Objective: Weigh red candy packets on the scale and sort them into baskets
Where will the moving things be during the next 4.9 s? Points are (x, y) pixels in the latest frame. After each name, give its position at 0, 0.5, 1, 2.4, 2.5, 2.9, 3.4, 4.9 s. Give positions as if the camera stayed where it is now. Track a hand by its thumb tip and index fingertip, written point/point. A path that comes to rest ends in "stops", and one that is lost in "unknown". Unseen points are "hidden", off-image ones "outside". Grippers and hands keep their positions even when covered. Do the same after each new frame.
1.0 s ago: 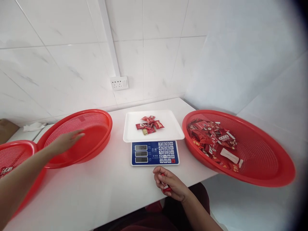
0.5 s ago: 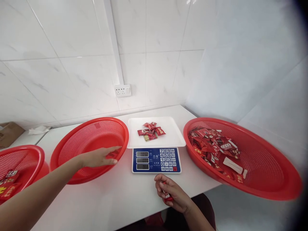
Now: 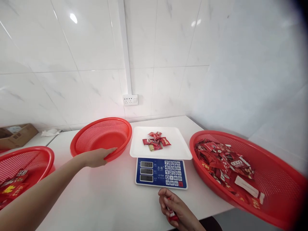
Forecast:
red plastic basket: (99, 146) (100, 139) stops
small red candy packet with white label: (172, 216) (171, 221) (169, 212) (172, 215) (171, 217) (172, 220) (174, 221) (159, 193)
red and white candy packet: (148, 142) (149, 142) (126, 130) (120, 142) stops
small red candy packet: (155, 135) (155, 135) (155, 135) (121, 127) (123, 133) hidden hidden hidden
bunch of red and gold candy packets: (159, 144) (159, 144) (159, 144) (159, 144) (159, 144) (166, 144) (162, 139) (112, 147)
right hand: (163, 198)/(159, 196) (164, 199)/(160, 195) (164, 199)/(159, 196) (164, 197)/(160, 195) (164, 197)/(160, 195) (164, 198)/(160, 195) (165, 198)/(161, 194) (168, 196)/(169, 184)

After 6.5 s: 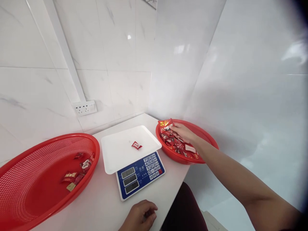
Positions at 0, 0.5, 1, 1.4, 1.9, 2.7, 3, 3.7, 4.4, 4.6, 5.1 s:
large red and yellow candy packet: (166, 124) (140, 143) stops
dark red rectangular candy packet: hidden hidden hidden hidden hidden (130, 139) (120, 143) stops
bunch of red candy packets: hidden hidden hidden hidden (183, 134) (138, 130) (136, 127) (138, 142) (154, 194) stops
left hand: (155, 217)/(158, 212) (154, 216)/(158, 211) (154, 214)/(158, 212) (154, 213)/(158, 211) (154, 213)/(158, 211) (153, 215)/(158, 211) (154, 215)/(158, 211) (154, 215)/(159, 211) (157, 216)/(158, 213) (158, 215)/(155, 219) (155, 210)/(154, 220)
right hand: (168, 126)/(170, 131) (161, 137)/(159, 130) unknown

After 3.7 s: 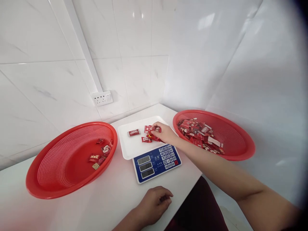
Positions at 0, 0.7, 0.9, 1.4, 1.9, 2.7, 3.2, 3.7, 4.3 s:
bunch of red candy packets: (154, 132) (170, 182) (168, 186) (169, 184) (173, 186) (178, 189) (178, 190) (176, 190) (175, 190)
left hand: (170, 202)/(175, 198) (174, 203)/(174, 200) (174, 202)/(171, 205) (172, 197)/(170, 206) (169, 181)/(169, 180) (148, 135)/(148, 133) unknown
right hand: (153, 131)/(153, 129) (165, 175)/(164, 173) (165, 179)/(163, 177) (165, 176)/(163, 173) (168, 175)/(166, 174) (173, 177)/(168, 178) (173, 178)/(168, 179) stops

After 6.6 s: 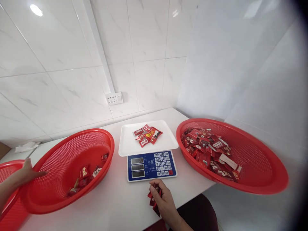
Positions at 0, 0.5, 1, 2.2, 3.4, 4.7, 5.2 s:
red plastic basket: (9, 183) (54, 158) (75, 146) (86, 140) stops
dark red rectangular candy packet: (138, 132) (138, 132) (138, 132) (136, 131) (96, 140) stops

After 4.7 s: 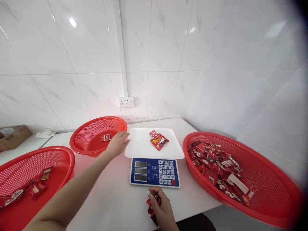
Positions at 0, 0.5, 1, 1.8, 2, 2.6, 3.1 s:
large red and yellow candy packet: (159, 141) (159, 141) (159, 141) (140, 129) (133, 132) (111, 142) (111, 142)
bunch of red candy packets: (154, 207) (153, 207) (154, 206) (155, 207) (154, 207) (167, 167) (146, 141)
left hand: (129, 139)/(131, 135) (159, 139)/(157, 135) (127, 129)/(131, 129) (137, 133)/(141, 128) (128, 139)/(128, 134) (158, 210)/(159, 210) (160, 218)/(163, 215)
right hand: (150, 193)/(148, 192) (151, 193)/(149, 192) (151, 193)/(148, 192) (151, 193)/(149, 192) (151, 193)/(148, 192) (172, 159)/(169, 158) (161, 126)/(160, 125)

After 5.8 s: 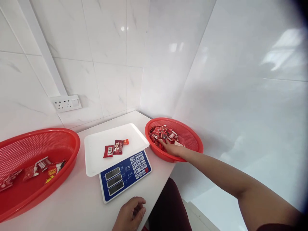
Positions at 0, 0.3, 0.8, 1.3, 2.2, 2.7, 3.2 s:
right hand: (162, 155)/(159, 140) (166, 142)/(163, 139) (167, 155)/(161, 142) unknown

